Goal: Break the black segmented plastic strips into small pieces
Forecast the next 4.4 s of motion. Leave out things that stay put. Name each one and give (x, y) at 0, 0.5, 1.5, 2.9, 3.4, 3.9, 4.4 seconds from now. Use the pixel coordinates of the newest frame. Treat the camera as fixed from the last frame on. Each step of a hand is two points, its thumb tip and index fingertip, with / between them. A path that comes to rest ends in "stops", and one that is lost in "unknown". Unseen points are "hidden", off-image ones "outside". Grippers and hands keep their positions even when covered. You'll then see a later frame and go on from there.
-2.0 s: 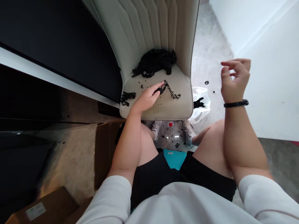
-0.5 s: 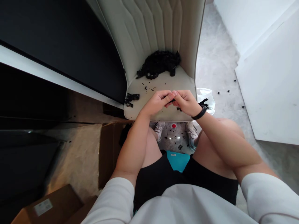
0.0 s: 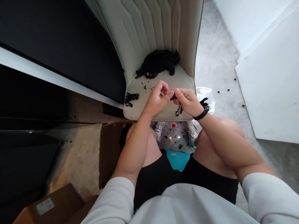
black segmented plastic strip: (176, 100) (174, 101) (186, 96) (189, 99) (177, 98) (177, 102) (179, 106)
left hand: (174, 92)/(169, 96) (176, 94)/(168, 103) (166, 105)/(169, 100) (185, 104)/(182, 100) (183, 102)/(175, 103) (182, 105)/(173, 107) (179, 101)/(174, 107)
right hand: (175, 88)/(178, 103) (173, 90)/(176, 104) (188, 79)/(180, 91) (189, 91)/(183, 83) (177, 91)/(179, 101) (172, 100)/(179, 108) (177, 94)/(180, 106)

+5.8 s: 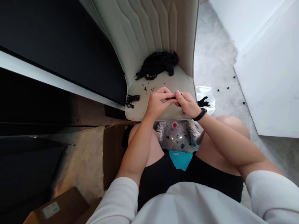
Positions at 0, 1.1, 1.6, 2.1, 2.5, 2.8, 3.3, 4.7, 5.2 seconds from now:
black segmented plastic strip: (177, 102) (183, 108) (196, 105) (218, 107) (186, 103) (169, 104) (128, 93) hidden hidden
left hand: (180, 100)/(178, 97) (167, 96)/(164, 90) (183, 105)/(179, 89) (190, 99)/(189, 101) (175, 98)/(186, 94) (162, 91)/(174, 93) (132, 88)/(132, 88) (191, 123)/(195, 111) (186, 116)/(189, 106)
right hand: (177, 90)/(178, 104) (176, 90)/(175, 101) (194, 86)/(202, 96) (216, 74)/(213, 90) (192, 83)/(184, 96) (171, 101)/(164, 103) (171, 100)/(166, 98) unknown

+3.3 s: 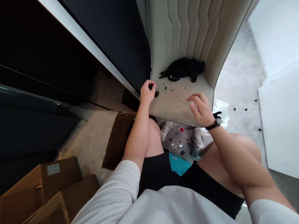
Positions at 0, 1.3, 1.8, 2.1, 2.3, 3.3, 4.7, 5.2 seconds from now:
left hand: (156, 84)/(155, 84) (204, 130)/(210, 121) (202, 122)/(206, 114) (201, 121)/(207, 112) (202, 130)/(212, 120) (191, 106)/(190, 103) (200, 107)/(203, 104) (184, 91)/(190, 94)

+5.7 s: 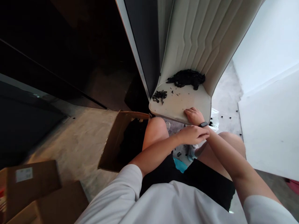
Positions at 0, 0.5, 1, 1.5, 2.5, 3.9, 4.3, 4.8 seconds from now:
black segmented plastic strip: hidden hidden hidden hidden hidden hidden (189, 50) (212, 83)
left hand: (209, 135)/(208, 134) (206, 138)/(202, 140) (200, 142)/(197, 143) (200, 141)/(199, 142) unknown

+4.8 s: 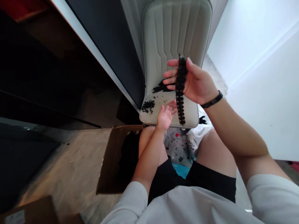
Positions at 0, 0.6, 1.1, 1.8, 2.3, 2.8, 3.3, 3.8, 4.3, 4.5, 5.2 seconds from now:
black segmented plastic strip: (181, 89) (198, 110) (196, 109) (189, 112) (189, 113) (187, 114) (182, 119) (180, 116) (180, 118) stops
left hand: (161, 102)/(175, 102) (192, 123)/(192, 128) (193, 122)/(192, 120) (185, 118)/(185, 119) (185, 118)/(184, 121) (185, 116)/(178, 121) (185, 120)/(181, 121) (180, 117)/(180, 115) (177, 115)/(177, 116) (178, 115)/(177, 116) (178, 118)/(177, 119)
right hand: (185, 57)/(169, 64) (213, 88)/(204, 91) (206, 93)/(198, 97) (198, 97)/(192, 103) (202, 98)/(195, 104) (196, 103)/(195, 111) (182, 117)/(185, 119) (183, 117)/(183, 119) (183, 112)/(182, 116) (181, 114)/(180, 119) (181, 111)/(181, 115)

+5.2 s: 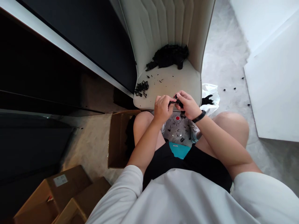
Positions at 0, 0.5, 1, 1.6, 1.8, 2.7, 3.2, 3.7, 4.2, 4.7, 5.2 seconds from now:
black segmented plastic strip: (178, 102) (170, 103) (172, 101) (178, 100) (179, 105) (162, 106) (165, 96) (182, 99) (186, 100) (186, 100) (182, 102)
black segmented plastic strip: hidden hidden hidden hidden hidden (214, 93) (196, 95) (176, 77) stops
left hand: (174, 101)/(174, 102) (171, 100)/(174, 98) (171, 102)/(173, 96) (179, 103)/(180, 95) (181, 106)/(184, 98) (166, 95)/(166, 103) (170, 92)/(173, 90) (189, 100)/(185, 100) (188, 103)/(186, 106) (187, 105)/(188, 106) (184, 104)/(180, 109)
right hand: (175, 93)/(177, 98) (179, 92)/(180, 95) (231, 73)/(236, 64) (188, 101)/(182, 95) (186, 99)/(181, 106) (219, 82)/(210, 90) (198, 87)/(198, 93) (186, 97)/(183, 96) (197, 87)/(189, 101) (193, 90)/(191, 104) (189, 93)/(192, 105)

